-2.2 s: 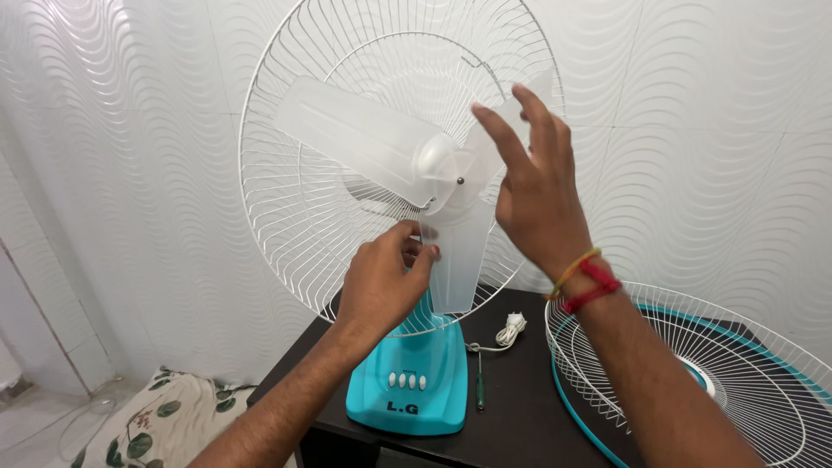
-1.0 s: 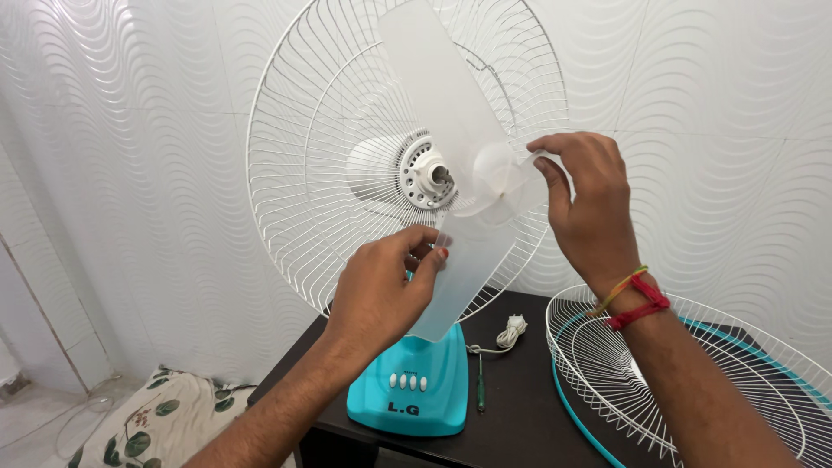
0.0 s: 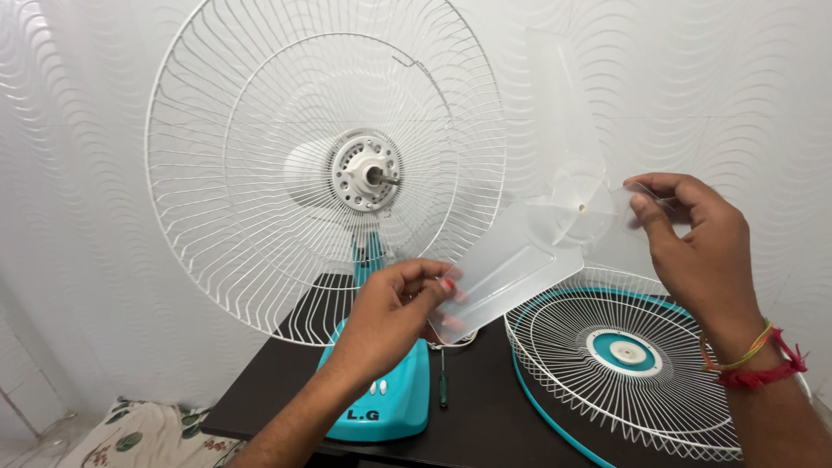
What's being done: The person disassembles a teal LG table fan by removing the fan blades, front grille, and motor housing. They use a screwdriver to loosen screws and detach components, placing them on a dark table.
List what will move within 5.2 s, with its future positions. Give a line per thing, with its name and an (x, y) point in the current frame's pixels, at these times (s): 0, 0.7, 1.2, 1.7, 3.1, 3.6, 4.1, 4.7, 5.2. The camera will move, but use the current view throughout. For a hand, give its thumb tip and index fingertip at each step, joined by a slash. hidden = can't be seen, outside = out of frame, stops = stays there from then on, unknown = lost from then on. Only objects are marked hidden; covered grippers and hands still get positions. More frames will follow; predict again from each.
translucent three-blade fan rotor: (578, 208) (610, 242) (629, 294) (628, 324) (635, 343) stops
left hand: (445, 283)/(459, 275) (471, 290)/(488, 287) (521, 311)/(525, 305) (558, 360)/(542, 329) (477, 389)/(482, 377) (389, 383)/(384, 354) (383, 381)/(385, 364) (374, 380)/(383, 375) (387, 384)/(384, 377)
right hand: (635, 201)/(631, 186) (780, 312)/(776, 312) (825, 371)/(812, 376) (787, 384)/(788, 379) (707, 375)/(692, 377) (456, 384)/(448, 379) (423, 398)/(431, 362) (413, 430)/(410, 381) (416, 433)/(414, 377)

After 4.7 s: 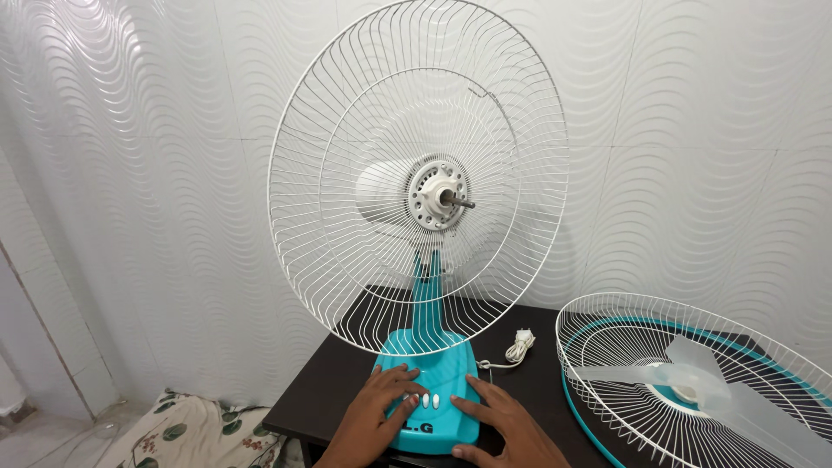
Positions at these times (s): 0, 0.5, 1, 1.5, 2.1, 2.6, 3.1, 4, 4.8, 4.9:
green-handled screwdriver: (490, 376) (490, 376) (490, 376) (490, 376) (490, 376) (501, 384) (517, 400) stops
left hand: (417, 397)/(424, 392) (429, 401)/(424, 393) (416, 407)/(416, 400) (410, 407)/(410, 400) (411, 403)/(414, 399) (413, 404)/(413, 399) (413, 403)/(413, 400) (422, 417)/(422, 411) stops
right hand: (454, 452)/(450, 400) (456, 455)/(454, 396) (445, 459)/(448, 407) (440, 463)/(440, 408) (507, 394)/(514, 374) (467, 466)/(489, 401) (494, 449)/(483, 416) (486, 441)/(494, 414) (505, 461)/(502, 434) (516, 461)/(510, 440)

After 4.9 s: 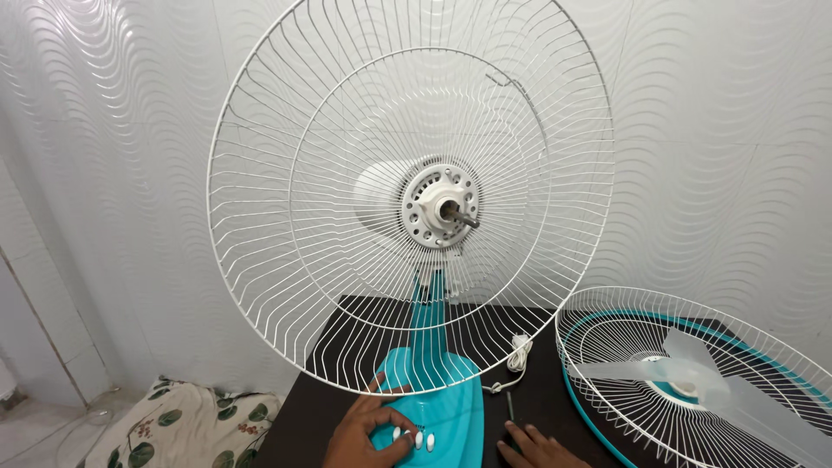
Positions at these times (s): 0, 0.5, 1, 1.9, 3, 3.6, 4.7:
white plastic grille lock nut: (446, 208) (446, 208) (446, 208) (446, 208) (446, 208) (446, 208) (418, 201)
left hand: (411, 439)/(411, 432) (401, 429)/(403, 422) (392, 426)/(391, 420) (423, 353)/(415, 349) (429, 216)/(423, 211) (430, 219)/(424, 212) (417, 218)/(400, 181)
right hand: (509, 467)/(502, 444) (518, 443)/(499, 426) (520, 449)/(503, 424) (487, 338)/(480, 323) (437, 190)/(436, 190) (434, 189)/(440, 196) (430, 227)/(426, 173)

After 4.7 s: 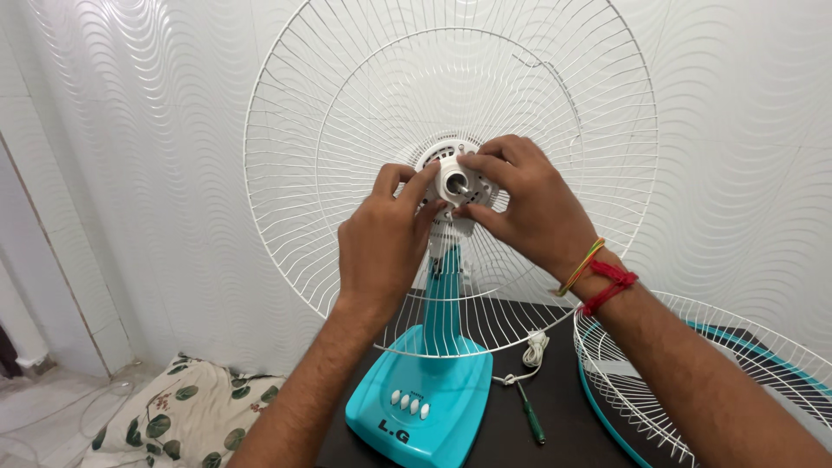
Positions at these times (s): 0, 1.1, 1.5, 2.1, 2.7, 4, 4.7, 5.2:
left hand: (448, 204)/(433, 167) (435, 206)/(428, 172) (421, 195)/(424, 168) (261, 153)/(285, 167) (262, 161)/(303, 190) stops
right hand: (460, 215)/(460, 160) (459, 223)/(475, 170) (453, 216)/(460, 162) (455, 214)/(421, 173) (461, 213)/(431, 178) (469, 213)/(484, 170) (463, 214)/(487, 179) (456, 214)/(489, 184)

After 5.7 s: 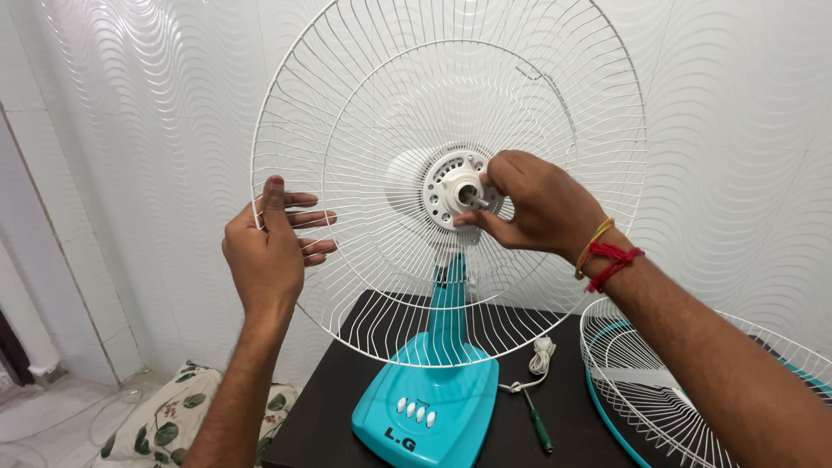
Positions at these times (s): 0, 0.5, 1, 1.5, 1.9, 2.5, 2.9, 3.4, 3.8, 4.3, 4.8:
left hand: (272, 175)/(312, 203) (272, 175)/(311, 203) (272, 176)/(311, 204) (269, 176)/(311, 203) (274, 178)/(312, 205) (272, 176)/(310, 204) (276, 176)/(312, 202) (278, 176)/(313, 202) (291, 178)/(293, 191) (465, 222)/(448, 166) (466, 225)/(451, 173)
right hand: (460, 225)/(496, 195) (451, 222)/(496, 202) (441, 218)/(488, 210) (445, 209)/(479, 184) (449, 208)/(473, 178) (451, 213)/(473, 175) (451, 218)/(466, 174) (464, 227)/(446, 188) (459, 223)/(449, 177) (604, 117)/(625, 79) (630, 118)/(602, 140)

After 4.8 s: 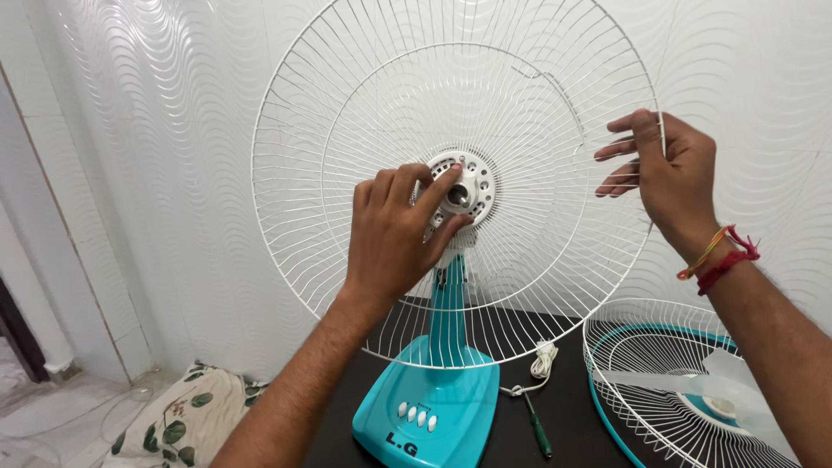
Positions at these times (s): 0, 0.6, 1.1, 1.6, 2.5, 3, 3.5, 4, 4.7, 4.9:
left hand: (468, 224)/(452, 171) (469, 223)/(445, 170) (483, 209)/(436, 175) (494, 210)/(434, 185) (465, 221)/(434, 174) (484, 234)/(445, 241) (463, 236)/(438, 161) (461, 229)/(432, 171) (458, 225)/(445, 220) (455, 228)/(430, 202)
right hand: (639, 114)/(611, 136) (640, 108)/(617, 131) (641, 109)/(620, 132) (640, 112)/(619, 134) (626, 117)/(609, 134) (618, 118)/(623, 121) (486, 209)/(496, 187) (486, 188)/(480, 173) (467, 228)/(455, 172) (465, 216)/(478, 162)

